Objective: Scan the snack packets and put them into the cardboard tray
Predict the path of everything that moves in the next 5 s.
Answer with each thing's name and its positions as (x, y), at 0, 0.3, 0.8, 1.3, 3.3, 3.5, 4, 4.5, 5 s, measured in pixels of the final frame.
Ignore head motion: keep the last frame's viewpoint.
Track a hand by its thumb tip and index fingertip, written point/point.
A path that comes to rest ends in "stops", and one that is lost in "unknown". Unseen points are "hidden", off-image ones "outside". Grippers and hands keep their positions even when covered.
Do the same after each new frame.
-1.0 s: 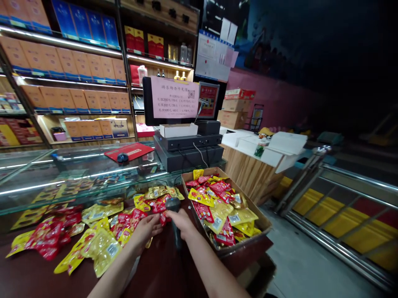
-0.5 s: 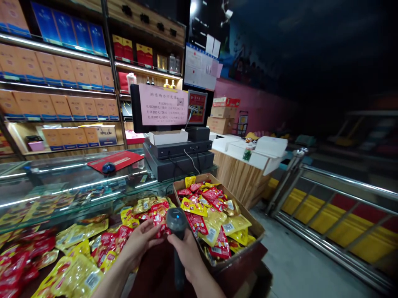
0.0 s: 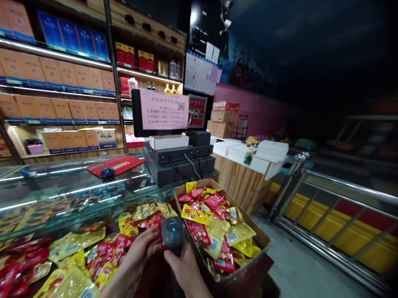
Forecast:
handheld barcode scanner: (173, 242) (181, 248) (170, 261) (169, 261) (152, 247) (157, 245) (175, 261) (166, 261) (166, 257)
red snack packet: (159, 236) (158, 220) (160, 218) (161, 218) hidden hidden hidden hidden hidden
gold foil snack packet: hidden hidden hidden hidden (135, 262) (140, 255) (154, 237) (150, 226) (152, 224)
left hand: (162, 230)/(162, 223) (160, 224)/(160, 223) (161, 223)/(162, 223) (163, 223)/(163, 224) (137, 248)/(136, 250) (147, 252)/(147, 248) (157, 236)/(152, 231) (155, 222)/(152, 217) (158, 221)/(154, 215)
right hand: (166, 251)/(165, 235) (169, 256)/(169, 245) (160, 276)/(163, 282) (161, 275)/(162, 276) (143, 245)/(146, 243) (149, 244)/(150, 241) (163, 265)/(164, 264) (156, 270)/(159, 274) (158, 267)/(159, 270)

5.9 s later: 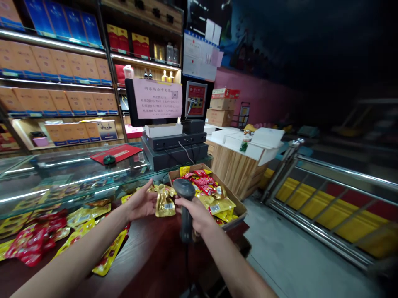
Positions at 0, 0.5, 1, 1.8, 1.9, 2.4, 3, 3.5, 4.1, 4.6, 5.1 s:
handheld barcode scanner: (185, 202) (238, 194) (218, 193) (142, 204) (145, 205) (156, 210) (163, 212) (161, 224) (165, 220) (210, 201) (227, 204)
gold foil snack packet: (165, 201) (221, 196) hidden hidden hidden hidden hidden hidden hidden hidden hidden
yellow snack packet: hidden hidden hidden (128, 201) (128, 201) (144, 212) (150, 191) (154, 193) (154, 194) (191, 196) (210, 210)
left hand: (156, 180)/(168, 194) (202, 168)/(218, 186) (168, 164)/(184, 179) (119, 189)/(125, 192) (129, 193)/(130, 193) (145, 207)/(149, 207) (153, 192)/(153, 189) (158, 194)/(156, 191) (157, 195)/(155, 193) (178, 177)/(190, 188) (186, 176)/(195, 186)
right hand: (176, 201)/(177, 198) (228, 190)/(228, 188) (211, 188)/(209, 185) (135, 206)/(137, 204) unknown

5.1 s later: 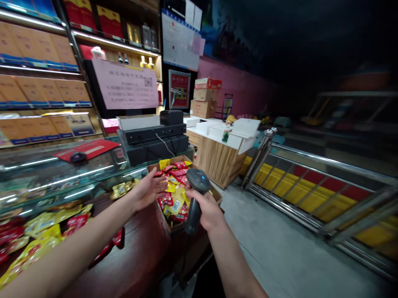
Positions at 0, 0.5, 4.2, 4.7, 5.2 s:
handheld barcode scanner: (197, 194) (121, 233) hidden hidden hidden
cardboard tray: (182, 197) (182, 197) (72, 264) (28, 233) (53, 236)
heap of red and yellow snack packets: (177, 192) (177, 192) (42, 272) hidden hidden
left hand: (158, 169)/(169, 178) (95, 238)/(102, 228) unknown
right hand: (187, 192)/(188, 186) (107, 235)/(112, 230) (108, 284)/(129, 255) (32, 176)/(67, 171) (110, 217)/(118, 194)

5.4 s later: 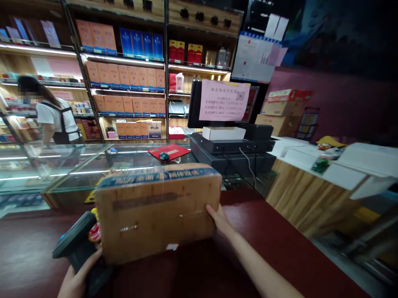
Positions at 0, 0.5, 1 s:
handheld barcode scanner: (80, 246) (87, 239) (88, 240)
cardboard tray: (159, 214) (169, 193) (179, 178)
left hand: (100, 250)/(98, 244) (106, 244)/(104, 242) (109, 245)/(107, 241)
right hand: (205, 205)/(203, 197) (209, 186)/(199, 195) (221, 184)/(207, 188)

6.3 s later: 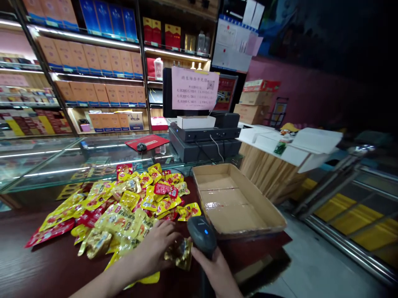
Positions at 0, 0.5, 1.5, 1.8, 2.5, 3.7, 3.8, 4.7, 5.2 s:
handheld barcode scanner: (203, 242) (171, 229) (149, 223) (149, 222) (189, 206) (146, 230) (146, 231) (148, 231) (208, 208)
small gold foil snack packet: (180, 252) (150, 222) (139, 195) (140, 195) (146, 202) (140, 196) (140, 196) (140, 197) (182, 197)
left hand: (172, 264)/(182, 241) (145, 216)/(146, 216) (139, 190)/(137, 189) (140, 191)/(138, 189) (139, 195)/(137, 193) (135, 195)/(133, 194) (135, 196)/(133, 194) (136, 197)/(135, 195) (170, 179)/(176, 189)
right hand: (192, 250)/(192, 240) (158, 237)/(161, 231) (137, 234)/(143, 238) (136, 231)/(142, 236) (183, 216)/(187, 208) (135, 239)/(139, 242) (134, 240)/(139, 243) (135, 241)/(139, 242) (193, 204)/(192, 196)

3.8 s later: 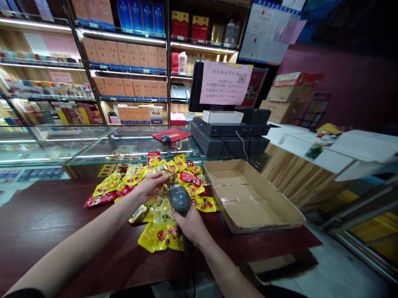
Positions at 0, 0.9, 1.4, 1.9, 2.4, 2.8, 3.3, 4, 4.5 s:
handheld barcode scanner: (180, 206) (183, 207) (242, 193) (265, 187) (199, 206) (195, 211) (193, 220) (188, 222) (187, 221)
small gold foil snack packet: (170, 180) (169, 181) (206, 185) (238, 194) stops
pale gold snack packet: (163, 212) (163, 212) (163, 212) (163, 212) (163, 212) (176, 210) (174, 208) (172, 185) (173, 185)
left hand: (170, 177)/(167, 176) (172, 178)/(169, 177) (203, 165)/(207, 175) (220, 154)/(225, 167) (161, 187)/(170, 194) (163, 210)/(169, 211) (177, 210)/(173, 204) (175, 189)/(172, 185) (174, 189)/(170, 188)
right hand: (171, 211)/(175, 215) (173, 212)/(175, 213) (229, 187)/(226, 181) (256, 178)/(251, 175) (189, 202)/(189, 198) (186, 207)/(187, 204) (181, 219)/(181, 214) (178, 223)/(181, 229) (177, 223)/(181, 228)

